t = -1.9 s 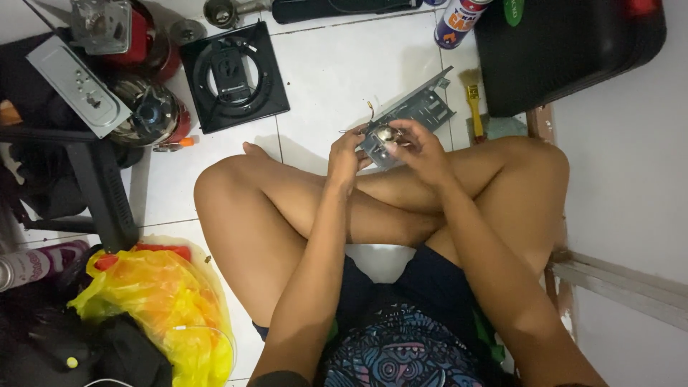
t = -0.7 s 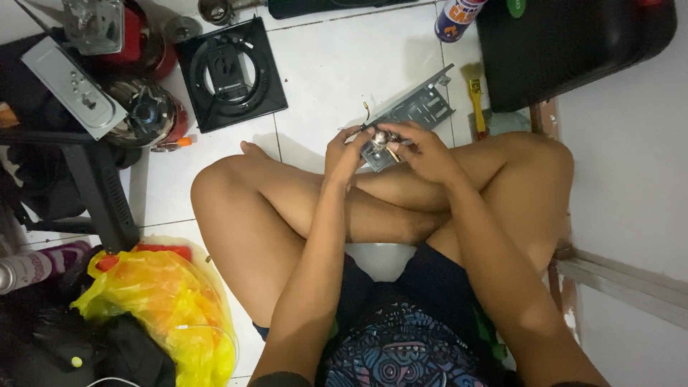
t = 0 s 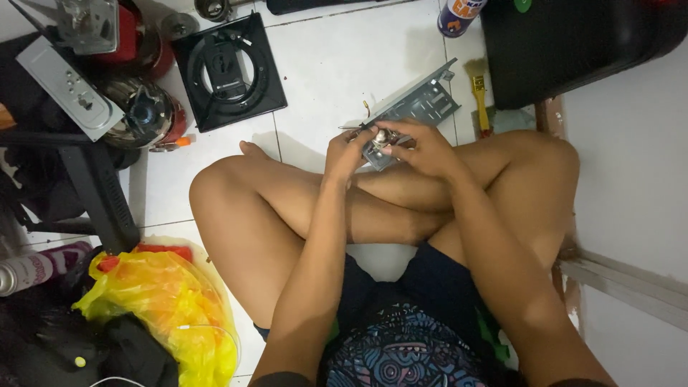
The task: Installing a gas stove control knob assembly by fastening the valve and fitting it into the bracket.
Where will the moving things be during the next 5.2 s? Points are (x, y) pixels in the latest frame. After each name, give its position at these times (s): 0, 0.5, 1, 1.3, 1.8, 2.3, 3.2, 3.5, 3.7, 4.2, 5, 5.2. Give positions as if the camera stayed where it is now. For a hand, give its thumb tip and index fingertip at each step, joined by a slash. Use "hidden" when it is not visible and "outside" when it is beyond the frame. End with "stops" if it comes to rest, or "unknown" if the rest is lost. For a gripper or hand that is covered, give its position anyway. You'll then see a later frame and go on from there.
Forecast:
slotted metal bracket: (413, 113) (412, 111) (412, 112) (412, 111) (412, 111) (413, 111) (401, 107) (402, 106) stops
metal gas valve assembly: (386, 140) (387, 138) (386, 138) (386, 138) (386, 137) (387, 137) (371, 139) (372, 139) (371, 138) (368, 136) (370, 130) (371, 129)
left hand: (379, 127)/(364, 132) (379, 126)/(365, 133) (380, 126)/(366, 132) (379, 126)/(365, 131) (380, 124)/(367, 130) (382, 129)/(359, 126) (369, 125)/(342, 121) (368, 125)/(342, 123) (368, 125)/(344, 123) (365, 119)/(345, 122) (349, 110)/(350, 117) (350, 110)/(350, 116)
right hand: (386, 152)/(378, 124) (387, 154)/(377, 128) (385, 152)/(377, 125) (385, 151)/(376, 123) (383, 148)/(376, 123) (383, 150)/(377, 124) (366, 172)/(368, 122) (363, 172)/(368, 123) (365, 173)/(369, 123) (367, 168)/(367, 120) (380, 154)/(369, 118) (381, 154)/(370, 117)

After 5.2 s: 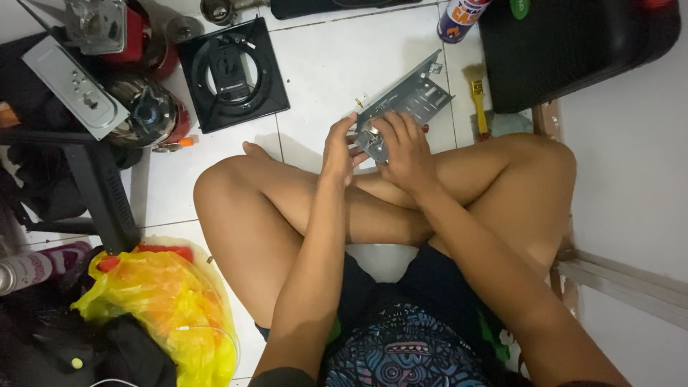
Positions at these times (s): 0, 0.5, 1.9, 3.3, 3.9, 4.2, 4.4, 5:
slotted metal bracket: (405, 103) (406, 103) (418, 99) (343, 131) (337, 140) (336, 140) (338, 138) (338, 133)
metal gas valve assembly: (372, 131) (374, 128) (404, 122) hidden hidden hidden hidden hidden
left hand: (351, 112)/(351, 118) (351, 111)/(359, 118) (365, 125)/(381, 117) (389, 129)/(375, 127) (390, 134)/(369, 129) (390, 138)/(370, 133) (389, 137)/(371, 126) (390, 139)/(373, 124)
right hand: (382, 156)/(371, 119) (381, 151)/(375, 119) (395, 131)/(413, 98) (403, 127)/(405, 120) (406, 133)/(400, 127) (411, 128)/(400, 124) (421, 124)/(405, 121) (414, 126)/(407, 123)

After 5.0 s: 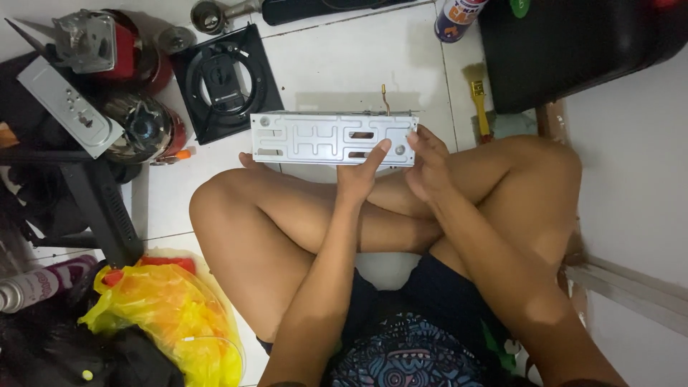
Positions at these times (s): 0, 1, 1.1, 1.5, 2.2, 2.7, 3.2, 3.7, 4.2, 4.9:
left hand: (388, 144)/(370, 128) (389, 145)/(369, 131) (389, 145)/(369, 132) (388, 146)/(370, 132) (387, 146)/(369, 134) (386, 143)/(371, 135) (380, 147)/(366, 133) (383, 166)/(381, 158) (382, 161)/(379, 164) (389, 146)/(380, 152)
right hand: (411, 131)/(405, 127) (402, 142)/(400, 127) (397, 148)/(400, 127) (395, 148)/(400, 125) (394, 145)/(401, 129) (393, 142)/(404, 133) (397, 138)/(407, 133) stops

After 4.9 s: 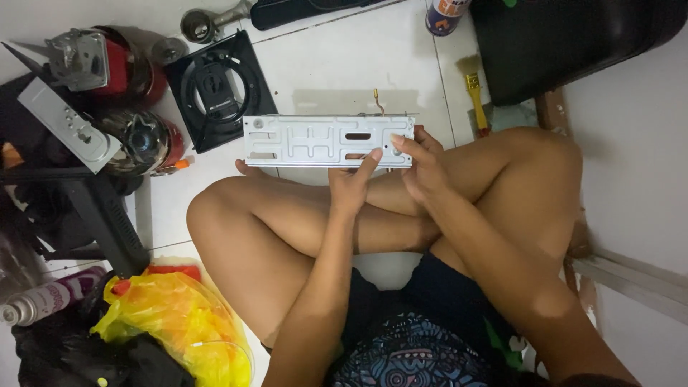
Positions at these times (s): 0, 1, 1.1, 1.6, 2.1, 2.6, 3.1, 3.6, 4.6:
right hand: (389, 136)/(400, 129) (419, 119)/(408, 129) (428, 119)/(410, 129) (405, 139)/(405, 126) stops

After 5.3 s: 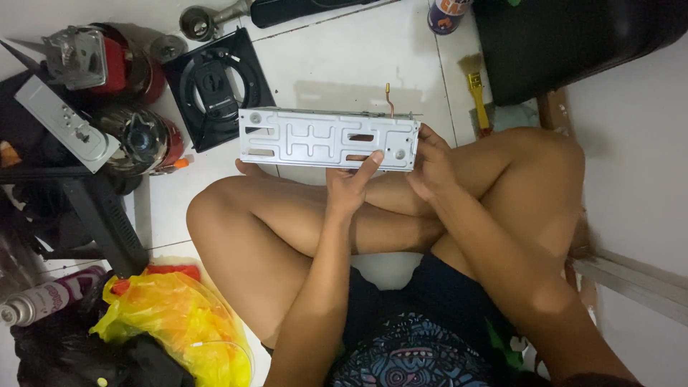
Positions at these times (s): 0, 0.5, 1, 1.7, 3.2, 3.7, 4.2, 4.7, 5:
left hand: (380, 155)/(374, 146) (378, 153)/(371, 147) (378, 153)/(369, 143) (378, 154)/(368, 144) (381, 152)/(374, 145) (382, 152)/(371, 143) (380, 149)/(373, 143) (384, 151)/(368, 141) (383, 144)/(363, 136)
right hand: (406, 140)/(412, 131) (406, 140)/(412, 133) (405, 138)/(411, 132) (406, 138)/(411, 131) (399, 139)/(406, 129) (392, 139)/(406, 131) (380, 142)/(393, 136) stops

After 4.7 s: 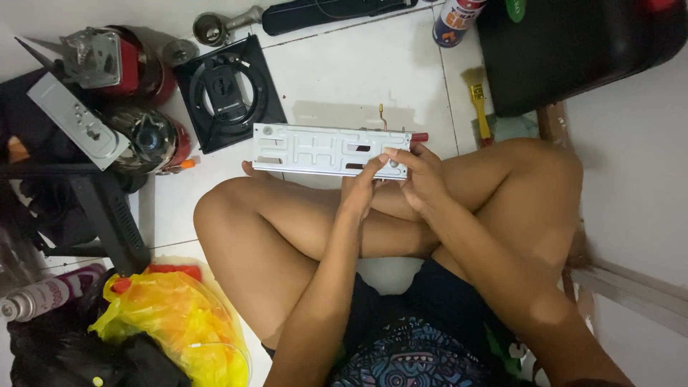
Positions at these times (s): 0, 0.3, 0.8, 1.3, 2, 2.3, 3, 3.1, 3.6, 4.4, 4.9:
slotted metal bracket: (332, 152) (329, 151) (330, 147) (330, 150) (328, 148) (325, 149) (316, 145) stops
left hand: (387, 158)/(371, 148) (387, 151)/(367, 143) (393, 151)/(371, 148) (391, 150)/(367, 146) (392, 152)/(365, 143) (391, 150)/(363, 139) (380, 149)/(358, 142) (380, 151)/(359, 143) (380, 155)/(359, 145) (386, 163)/(366, 148) (386, 165)/(366, 149)
right hand: (387, 150)/(400, 148) (386, 150)/(400, 146) (390, 147)/(400, 147) (390, 147)/(398, 147) (388, 145)/(402, 139) (386, 143)/(409, 138) (371, 186)/(383, 126) (372, 186)/(384, 128) (372, 187)/(383, 132) (375, 184)/(384, 130) (376, 182)/(386, 130)

